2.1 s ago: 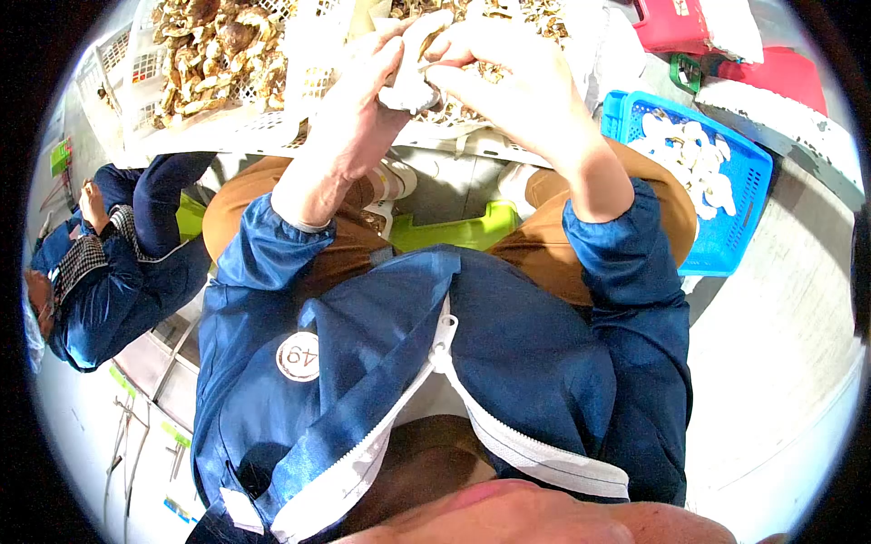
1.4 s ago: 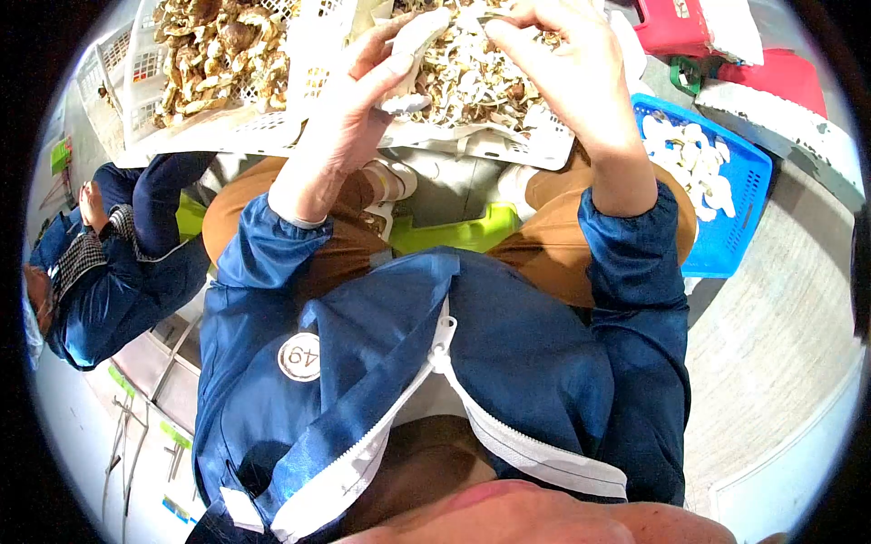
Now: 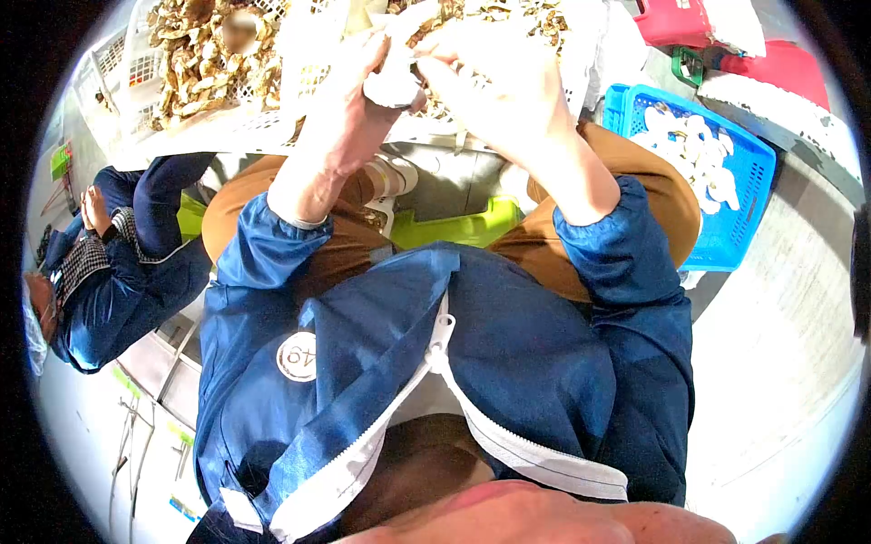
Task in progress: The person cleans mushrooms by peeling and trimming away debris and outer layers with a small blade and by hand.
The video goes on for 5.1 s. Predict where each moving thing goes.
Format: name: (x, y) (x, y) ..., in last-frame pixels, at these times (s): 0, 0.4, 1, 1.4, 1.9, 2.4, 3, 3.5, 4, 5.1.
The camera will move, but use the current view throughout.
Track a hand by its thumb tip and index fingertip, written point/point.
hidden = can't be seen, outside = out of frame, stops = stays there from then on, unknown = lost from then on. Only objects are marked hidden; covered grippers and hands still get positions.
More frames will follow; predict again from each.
left hand: (368, 56)/(393, 40) (358, 39)/(404, 30) (402, 58)/(413, 36) (391, 48)/(418, 31) (373, 49)/(406, 35) (409, 80)/(402, 33) (375, 51)/(405, 33) (381, 44)/(417, 29) (362, 44)/(412, 43) (717, 197)/(728, 177)
right hand: (429, 67)/(434, 53) (474, 50)/(474, 50) (463, 39)/(470, 30) (442, 48)/(454, 44) (470, 33)/(486, 38) (427, 94)/(439, 77) outside (427, 82)/(438, 69) outside/(515, 1) (442, 242)/(431, 227)

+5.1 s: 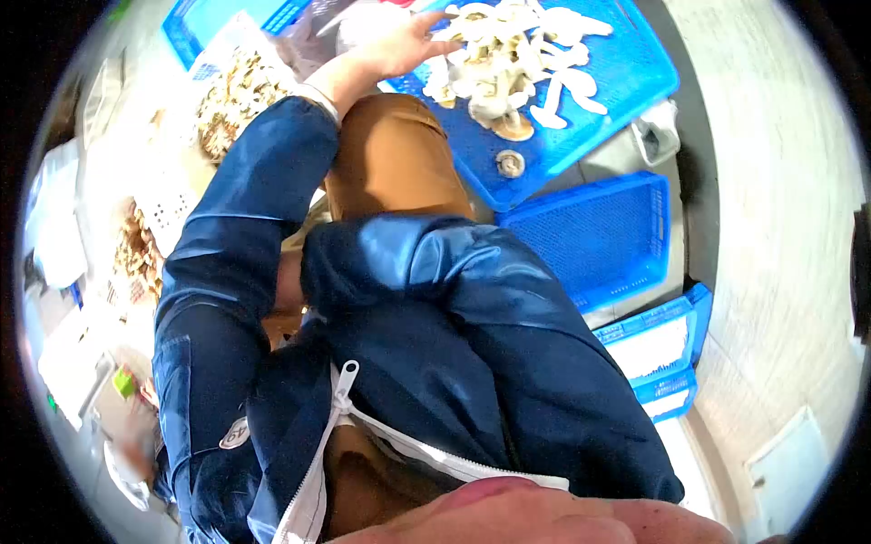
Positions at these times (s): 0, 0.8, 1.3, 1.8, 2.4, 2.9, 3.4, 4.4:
large brown-capped mushroom: hidden hidden (168, 285) (168, 285) (170, 273) (105, 304) (119, 264) (130, 266)
small metal blade: hidden hidden (187, 191) (204, 197) (192, 209) (166, 201) (157, 199) (184, 184)
left hand: (451, 45)/(455, 18) outside (131, 267)/(133, 257) (175, 242)/(174, 227) (204, 271)/(193, 231) (122, 312)/(112, 270) (138, 234)/(142, 203) (148, 235)/(159, 210)
right hand: (269, 294)/(263, 289) (227, 239)/(237, 226) (187, 196)/(193, 191) (203, 200)/(208, 192) (191, 210)/(195, 203) (167, 206)/(173, 198) (156, 203)/(159, 193) (184, 183)/(190, 178)

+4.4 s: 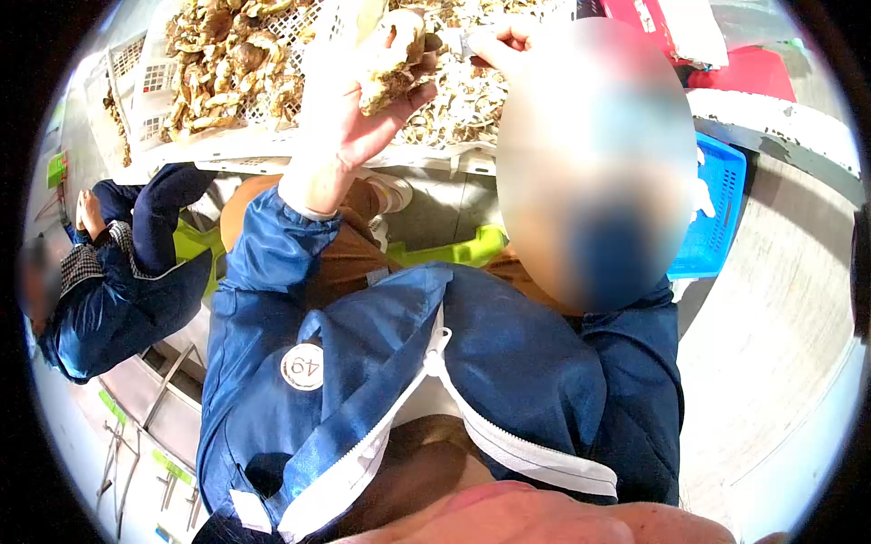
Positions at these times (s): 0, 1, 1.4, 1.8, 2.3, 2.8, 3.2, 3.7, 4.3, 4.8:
large brown-capped mushroom: (393, 60) (423, 62) (434, 67) (434, 55) (416, 70) (432, 69) (416, 74) (413, 63) (420, 74) (410, 49)
small metal blade: (460, 44) (451, 46) (446, 40) (449, 47) (439, 52) (438, 49) (436, 52) (433, 58) (430, 66) (451, 56)
left hand: (375, 38)/(409, 28) (392, 54)/(403, 24) (401, 46)/(428, 27) (409, 52)/(408, 21) (368, 57)/(396, 46) (396, 61)/(418, 37) (366, 68)/(399, 63) (371, 47)/(427, 48) (393, 61)/(434, 71) (385, 37)/(389, 8)
right hand: (469, 46)/(472, 47) (461, 49)/(452, 46) (467, 43)/(472, 47) (466, 49)/(461, 48) (459, 54)/(463, 55) (455, 53)/(457, 45) (457, 54)/(454, 43) (508, 19)/(516, 17) (451, 80)/(460, 79) (470, 55)/(476, 61)

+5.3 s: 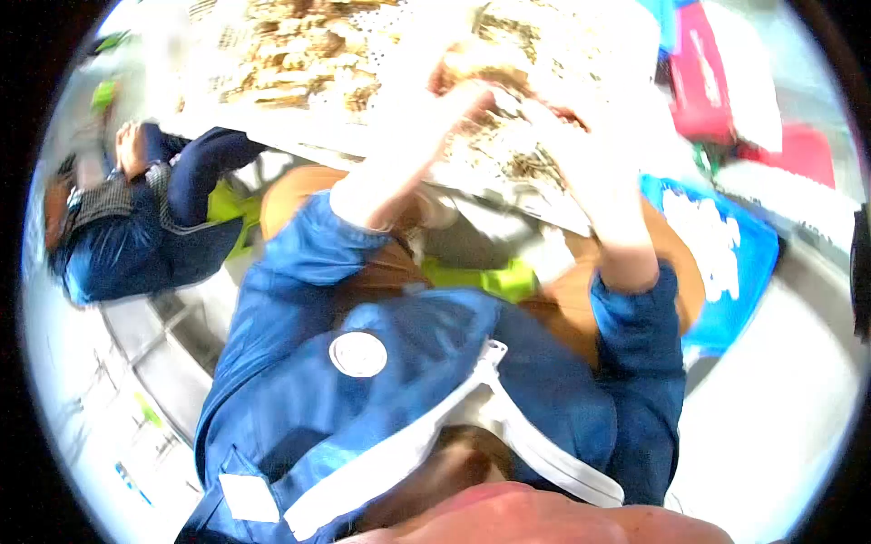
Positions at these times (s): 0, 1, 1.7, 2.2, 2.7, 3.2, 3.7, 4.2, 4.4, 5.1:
large brown-capped mushroom: (479, 71) (481, 92) (500, 111) (479, 96) (483, 106) (478, 110) (469, 88) (486, 93) (489, 94) (459, 75)
small metal blade: (537, 103) (532, 102) (527, 96) (520, 107) (520, 103) (518, 109) (526, 91) (510, 113) (518, 105) (523, 90)
left hand: (490, 86)/(486, 48) (450, 70)/(491, 70) (477, 100)/(511, 97) (451, 89)/(492, 92) (481, 107)/(509, 119) (479, 106)/(505, 117) (437, 72)/(468, 57) (481, 85)/(494, 50) (486, 83)/(496, 52) (466, 85)/(465, 51)
right hand: (532, 113)/(535, 103) (547, 112)/(551, 109) (535, 108)/(541, 99) (537, 124)/(540, 114) (533, 118)/(536, 109) (534, 121)/(533, 113) (547, 105)/(554, 103) (527, 128)/(529, 111) (532, 115)/(537, 107) (532, 97)/(540, 93)

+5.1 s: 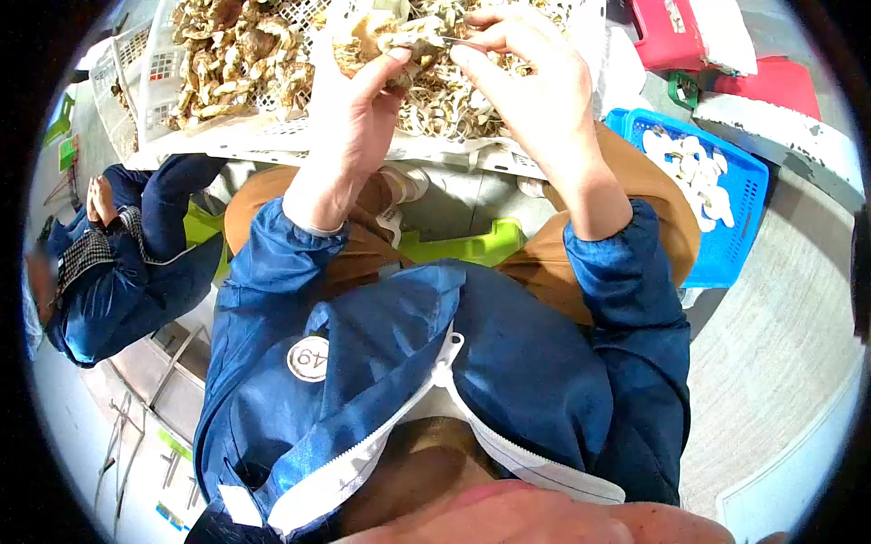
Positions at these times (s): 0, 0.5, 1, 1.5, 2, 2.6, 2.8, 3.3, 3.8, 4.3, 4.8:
large brown-capped mushroom: (384, 44) (391, 48) (405, 47) (413, 50) (403, 71) (392, 66) (402, 80) (409, 64) (453, 71) (415, 79) (387, 92)
small metal blade: (452, 42) (457, 41) (458, 39) (459, 37) hidden hidden hidden (464, 63) (495, 56) (468, 55) (462, 59)
left hand: (392, 52)/(387, 17) (419, 65)/(383, 24) (380, 58)/(398, 21) (404, 59)/(408, 32) (380, 84)/(404, 29) (397, 80)/(388, 40) (399, 91)/(395, 43) (402, 73)/(409, 35) (447, 74)/(434, 37) (412, 80)/(408, 43) (361, 90)/(395, 55)
right hand: (463, 47)/(473, 42) (466, 52)/(470, 44) (505, 44)/(516, 41) (468, 49)/(466, 38) (518, 42)/(526, 50) (472, 87)/(479, 79) (503, 53)/(512, 58) (471, 75)/(484, 70) (501, 70)/(509, 66) (463, 62)/(467, 58) (457, 52)/(462, 60)

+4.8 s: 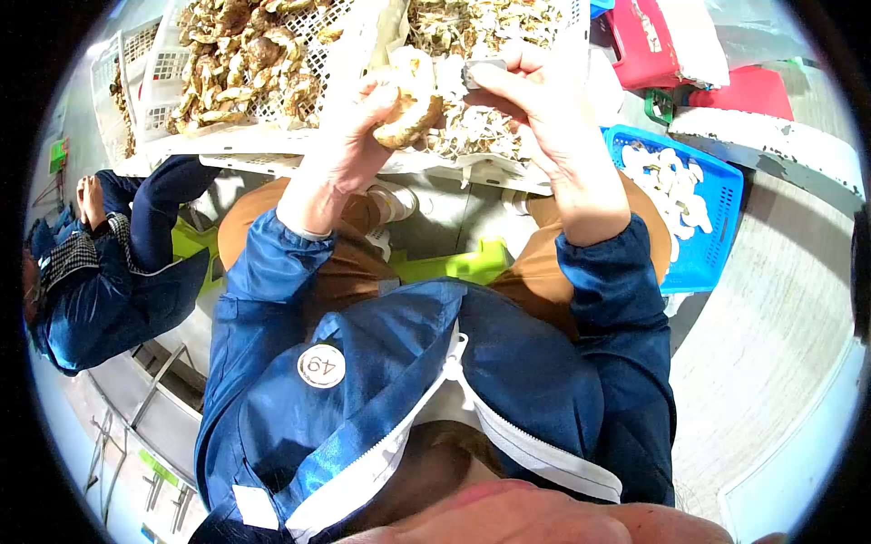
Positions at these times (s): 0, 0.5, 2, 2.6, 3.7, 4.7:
large brown-capped mushroom: (407, 99) (399, 94) (409, 99) (413, 107) (419, 72) (430, 82)
small metal blade: (480, 72) (471, 79) (453, 97) (461, 97) (499, 70) hidden
left hand: (386, 93)/(413, 67) (359, 64)/(422, 69) (397, 92)/(439, 94) (404, 97)/(441, 104) (414, 73)/(411, 44) (450, 106)/(429, 58)
right hand: (477, 65)/(480, 73) (483, 91)/(496, 92) (467, 108)/(472, 97) (475, 109)/(481, 101) (507, 77)/(518, 70) (471, 85)/(475, 81)

